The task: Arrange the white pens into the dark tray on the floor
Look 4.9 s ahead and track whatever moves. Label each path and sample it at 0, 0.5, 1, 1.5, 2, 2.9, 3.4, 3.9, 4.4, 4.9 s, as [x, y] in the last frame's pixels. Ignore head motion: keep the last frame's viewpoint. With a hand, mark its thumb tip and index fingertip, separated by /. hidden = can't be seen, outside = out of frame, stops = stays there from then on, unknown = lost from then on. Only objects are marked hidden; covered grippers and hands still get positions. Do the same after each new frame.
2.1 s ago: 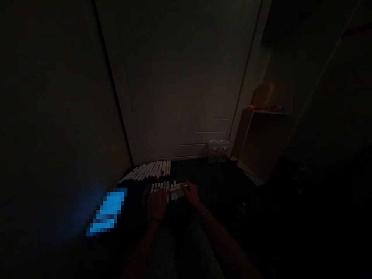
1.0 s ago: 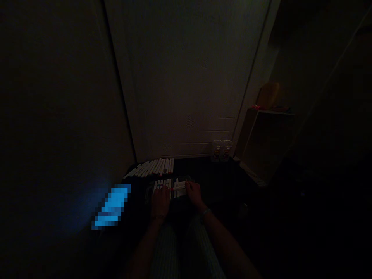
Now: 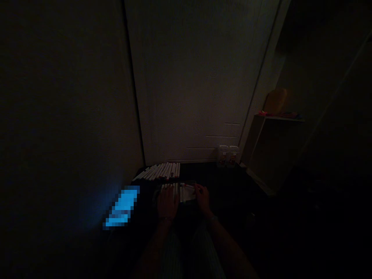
left hand: [177, 195]/[174, 187] [177, 196]/[175, 189] [177, 196]/[174, 188] [176, 194]/[174, 186] [175, 196]/[175, 191] [175, 196]/[175, 192] [179, 194]/[180, 192] [175, 190]/[176, 190] [176, 196]/[177, 195] [178, 196]/[178, 195]

